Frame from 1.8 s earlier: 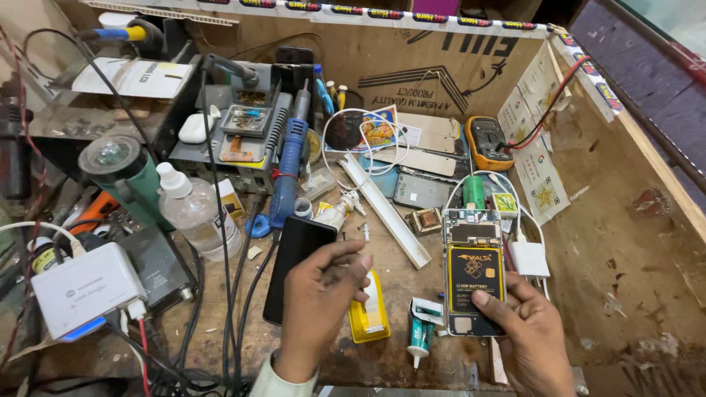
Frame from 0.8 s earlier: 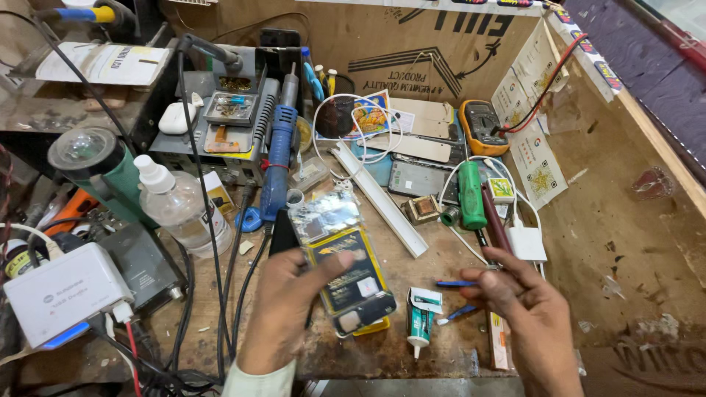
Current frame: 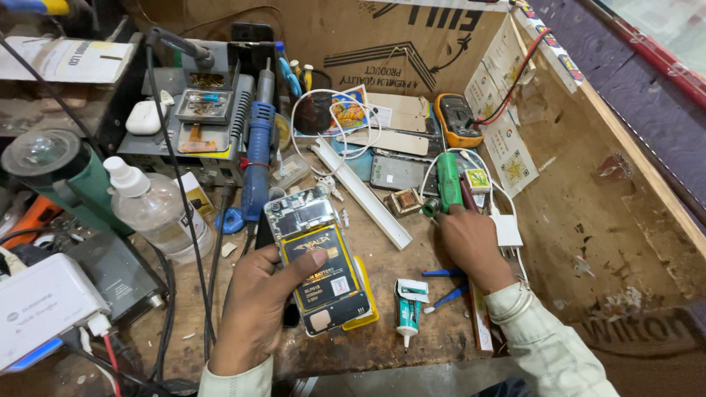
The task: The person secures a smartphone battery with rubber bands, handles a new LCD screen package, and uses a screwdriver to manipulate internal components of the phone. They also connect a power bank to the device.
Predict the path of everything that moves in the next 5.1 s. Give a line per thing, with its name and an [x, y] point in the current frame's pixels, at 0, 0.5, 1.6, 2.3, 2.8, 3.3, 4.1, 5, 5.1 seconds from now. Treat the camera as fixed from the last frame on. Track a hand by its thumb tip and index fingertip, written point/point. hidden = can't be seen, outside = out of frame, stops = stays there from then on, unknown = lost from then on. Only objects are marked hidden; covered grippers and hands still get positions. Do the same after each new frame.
white smartphone with exposed battery: [319, 260] [349, 267] [408, 316] [434, 356] [417, 291] [432, 308] [443, 360] [424, 273] [432, 294]
green rubber band: hidden hidden [516, 283] [455, 329] [487, 272] [484, 296] [465, 342] [401, 262] [409, 297]
left hand: [318, 255]/[324, 248] [351, 261]/[360, 256] [415, 315]/[421, 303] [435, 364]/[440, 349] [419, 294]/[424, 275] [430, 321]/[434, 304] [437, 369]/[444, 351] [334, 242]/[398, 251] [349, 243]/[409, 260]
right hand: [448, 224]/[447, 226] [458, 226]/[466, 219] [539, 302]/[482, 260] [461, 357]/[442, 306] [588, 283]/[566, 309] [537, 289]/[491, 238] [494, 338]/[461, 318] [465, 285]/[474, 248] [474, 284]/[484, 244]

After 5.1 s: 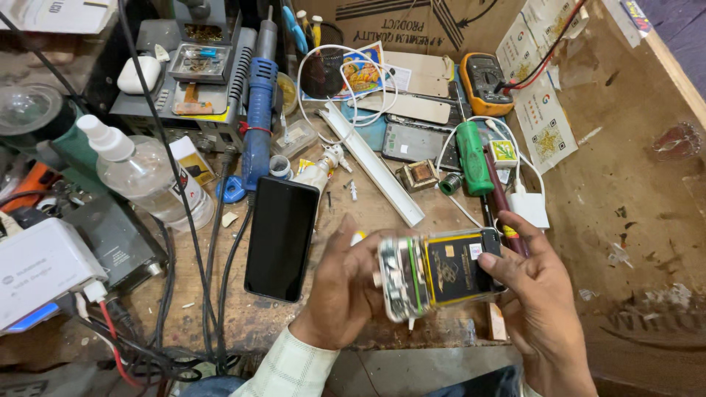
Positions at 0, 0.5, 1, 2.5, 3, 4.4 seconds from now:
white smartphone with exposed battery: [441, 272] [427, 305] [248, 235] [114, 253] [132, 247] [323, 252]
green rubber band: [416, 276] [408, 342] [249, 282] [136, 304] [152, 301] [314, 296]
black smartphone: [281, 238] [281, 238] [281, 238] [237, 105] [212, 163] [224, 162]
left hand: [348, 218]/[417, 236] [433, 288]/[436, 282] [241, 216]/[249, 205] [93, 237]/[110, 218] [114, 233]/[135, 219] [323, 232]/[332, 229]
right hand: [488, 261]/[501, 217] [497, 258]/[496, 224] [523, 235]/[526, 220] [302, 92]/[309, 67] [221, 120]/[236, 100] [487, 129]/[491, 128]

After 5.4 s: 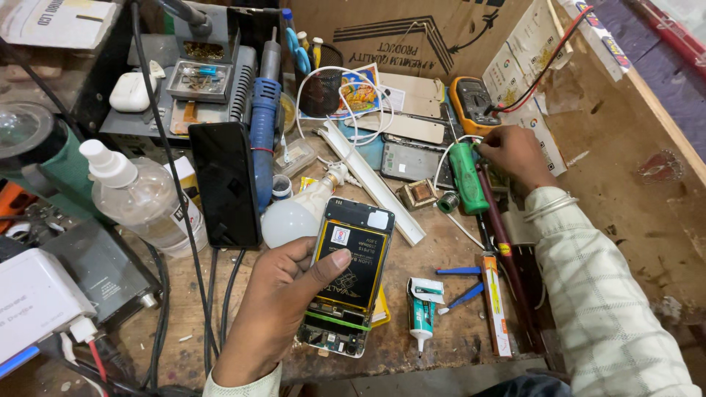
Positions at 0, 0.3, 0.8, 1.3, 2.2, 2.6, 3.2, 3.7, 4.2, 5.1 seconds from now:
white smartphone with exposed battery: [346, 277] [346, 275] [350, 277] [354, 277] [431, 345] [435, 308] [469, 324] [453, 379] [451, 380] [455, 288]
green rubber band: [338, 320] [338, 320] [341, 321] [346, 320] [402, 386] [414, 353] [435, 368] outside outside [453, 259]
red rubber band: hidden hidden hidden hidden [488, 318] [456, 301] [498, 326] [475, 373] [475, 376] [456, 330]
left hand: [343, 255]/[356, 255] [343, 255]/[355, 253] [347, 254]/[357, 257] [353, 257]/[362, 254] [440, 339]/[442, 325] [436, 305]/[435, 294] [459, 332]/[457, 309] [462, 380]/[451, 357] [464, 382]/[455, 358] [419, 282]/[401, 234]
right hand: [484, 149]/[488, 143] [490, 147]/[490, 137] [498, 150]/[494, 146] [484, 149]/[495, 145] [472, 358]/[469, 271] [542, 332]/[510, 345] [528, 345]/[485, 260] [521, 336]/[472, 298] [522, 341]/[458, 307] [489, 311]/[477, 281]

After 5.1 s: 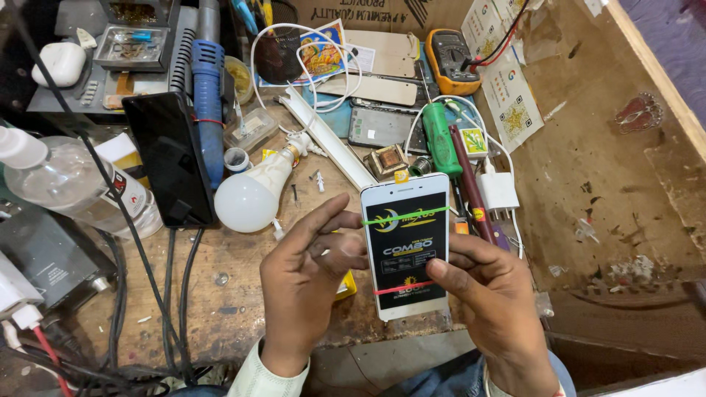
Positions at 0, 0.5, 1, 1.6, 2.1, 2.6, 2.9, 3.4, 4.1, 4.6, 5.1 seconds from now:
white smartphone with exposed battery: [407, 246] [335, 217] [340, 230] [316, 265] [304, 269] [310, 268] [313, 269] [346, 283] [333, 279] [331, 278] [331, 273]
green rubber band: [405, 216] [313, 179] [292, 191] [285, 259] [275, 256] [281, 255] [285, 257] [309, 211] [280, 225] [279, 227] [283, 231]
red rubber band: [407, 288] [357, 254] [373, 269] [369, 291] [353, 300] [357, 298] [360, 300] [359, 305] [365, 306] [370, 305] [375, 296]
left hand: [360, 242]/[344, 193] [318, 220]/[283, 168] [308, 233]/[279, 190] [302, 264]/[192, 230] [275, 268]/[209, 230] [274, 264]/[218, 229] [277, 265]/[224, 230] [290, 234]/[281, 204] [284, 244]/[240, 206] [280, 247]/[240, 208] [285, 252]/[236, 213]
right hand: [439, 266]/[430, 238] [433, 276]/[405, 251] [422, 326]/[440, 283] [419, 295]/[404, 264] [397, 315]/[384, 270] [398, 312]/[392, 273] [401, 312]/[396, 276] [422, 346]/[411, 296] [422, 344]/[422, 298] [427, 337]/[424, 292] [432, 322]/[432, 281]

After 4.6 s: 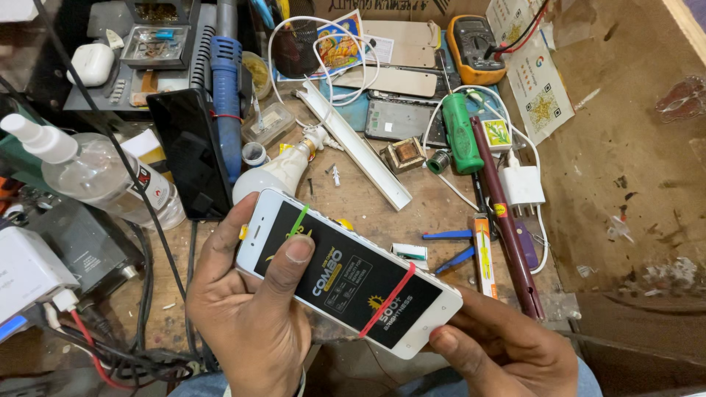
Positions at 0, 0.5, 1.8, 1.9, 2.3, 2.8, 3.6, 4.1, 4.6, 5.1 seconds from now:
white smartphone with exposed battery: [349, 273] [349, 268] [348, 278] [342, 288] [377, 307] [408, 304] [412, 287] [432, 245] [326, 18] [319, 39]
green rubber band: [298, 222] [301, 226] [315, 260] [328, 262] [395, 293] [407, 276] [413, 268] [433, 238] outside [318, 18]
red rubber band: [387, 301] [394, 293] [395, 303] [383, 318] [378, 336] [408, 347] [404, 325] [416, 279] [315, 56] [318, 68]
left hand: [298, 241]/[260, 202] [302, 246]/[256, 207] [262, 258]/[239, 234] [289, 258]/[268, 234] [374, 292]/[329, 195] [397, 308]/[392, 220] [407, 300]/[384, 205] [380, 275]/[332, 168] [179, 200]/[155, 159] [171, 200]/[164, 164]
right hand: [446, 337]/[444, 290] [451, 321]/[453, 279] [436, 312]/[446, 273] [427, 335]/[436, 280] [408, 335]/[407, 298] [470, 325]/[456, 302] [439, 320]/[439, 277] [440, 276]/[443, 248] [329, 38]/[331, 25] [321, 52]/[324, 41]

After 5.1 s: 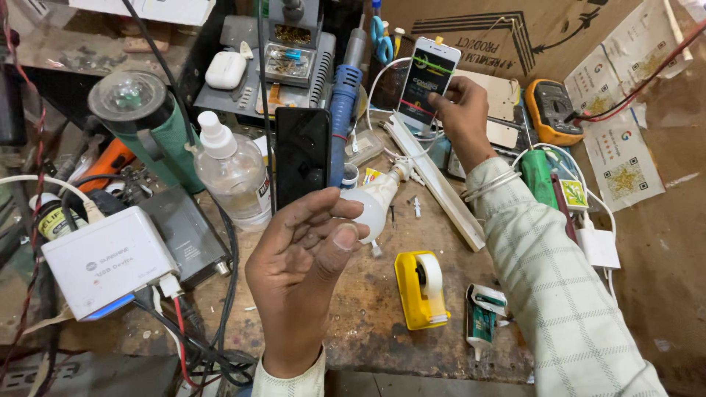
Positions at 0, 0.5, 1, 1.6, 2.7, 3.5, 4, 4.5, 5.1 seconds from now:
white smartphone with exposed battery: [428, 83] [413, 92] stops
green rubber band: [432, 64] [416, 68] stops
white Combo LCD package: [149, 10] [149, 10] [149, 10] [152, 0] [390, 92] [419, 293] [386, 283] [299, 257] [302, 260]
yellow tape dispenser: [421, 289] [421, 289] [421, 289] [421, 289] [421, 289] hidden hidden [412, 292] [456, 263]
left hand: [346, 234]/[331, 193] [267, 229]/[262, 200] [123, 287]/[173, 265] [75, 354]/[143, 304] [357, 214]/[377, 196] [367, 238]/[420, 223] [340, 245]/[395, 220] [228, 250]/[289, 205] [228, 251]/[288, 203]
right hand: [431, 96]/[436, 87] [421, 101]/[421, 90] [364, 60]/[363, 62] outside [462, 119]/[439, 102] [482, 374]/[513, 378] [467, 374]/[512, 390] [401, 332]/[450, 281] [449, 296]/[503, 248]

